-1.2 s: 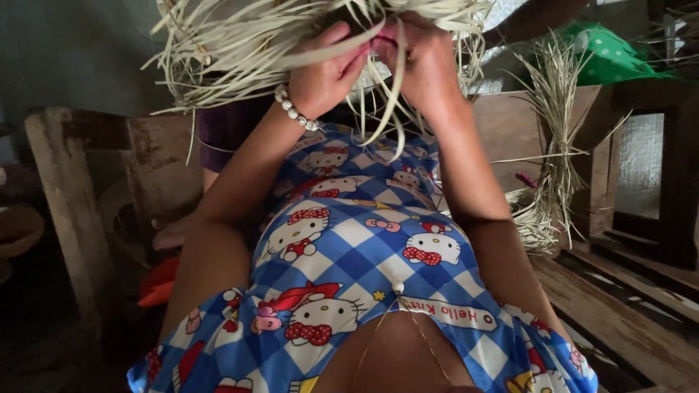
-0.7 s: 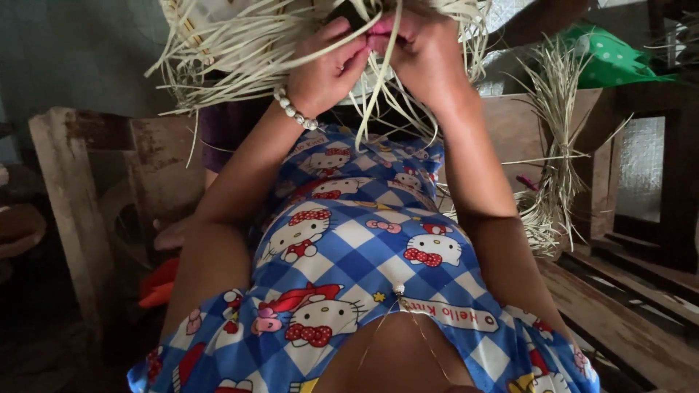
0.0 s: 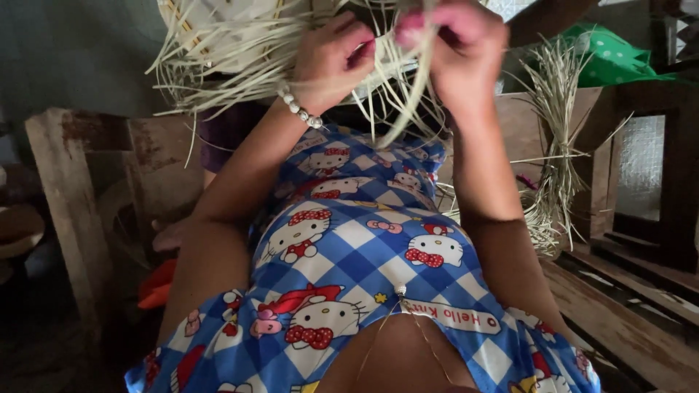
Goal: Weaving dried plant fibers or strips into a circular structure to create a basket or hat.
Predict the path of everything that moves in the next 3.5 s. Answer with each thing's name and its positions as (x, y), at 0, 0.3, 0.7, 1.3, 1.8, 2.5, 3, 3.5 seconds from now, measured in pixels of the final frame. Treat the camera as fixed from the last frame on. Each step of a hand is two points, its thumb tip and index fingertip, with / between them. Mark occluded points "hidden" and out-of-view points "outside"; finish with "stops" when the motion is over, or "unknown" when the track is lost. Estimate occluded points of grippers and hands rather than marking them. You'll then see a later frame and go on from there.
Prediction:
circular woven straw piece with loose strips: (366, 39) (359, 35) (361, 36) (363, 39) (365, 45) (364, 58) (363, 53) (355, 51)
left hand: (371, 39)/(369, 46) (367, 28)/(368, 39) (373, 37)/(373, 44) (380, 35)/(381, 40) (376, 39)/(376, 48) (352, 36)/(359, 47) (373, 50)/(366, 57) unknown
right hand: (411, 21)/(413, 27) (634, 107)/(643, 100) (385, 28)/(385, 32) (408, 35)/(392, 53) (390, 79)/(387, 80) (373, 64)/(378, 81) (370, 72)/(373, 77) (368, 71)/(371, 80)

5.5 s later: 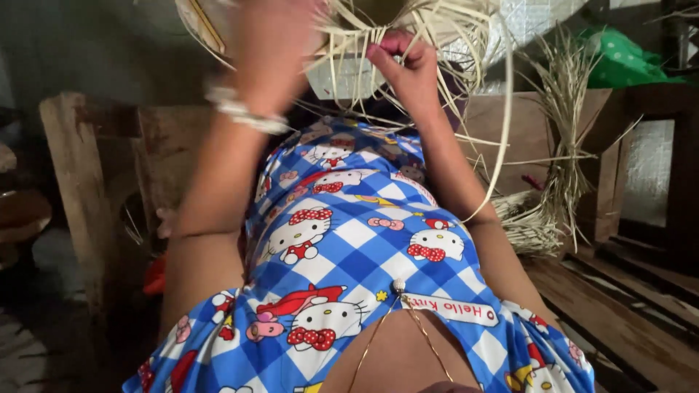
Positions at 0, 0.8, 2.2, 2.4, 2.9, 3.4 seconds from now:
circular woven straw piece with loose strips: (363, 36) (372, 25) (380, 21) (382, 21) (383, 19) (391, 19)
left hand: (342, 28)/(350, 24) (361, 35)/(364, 29) (385, 32)/(390, 32) (382, 32)/(386, 34) (366, 25)/(381, 25) (395, 20)/(388, 19)
right hand: (371, 52)/(377, 61) (388, 26)/(383, 11) (394, 33)/(393, 24) (395, 32)/(395, 27) (396, 30)/(395, 24) (412, 17)/(410, 8)

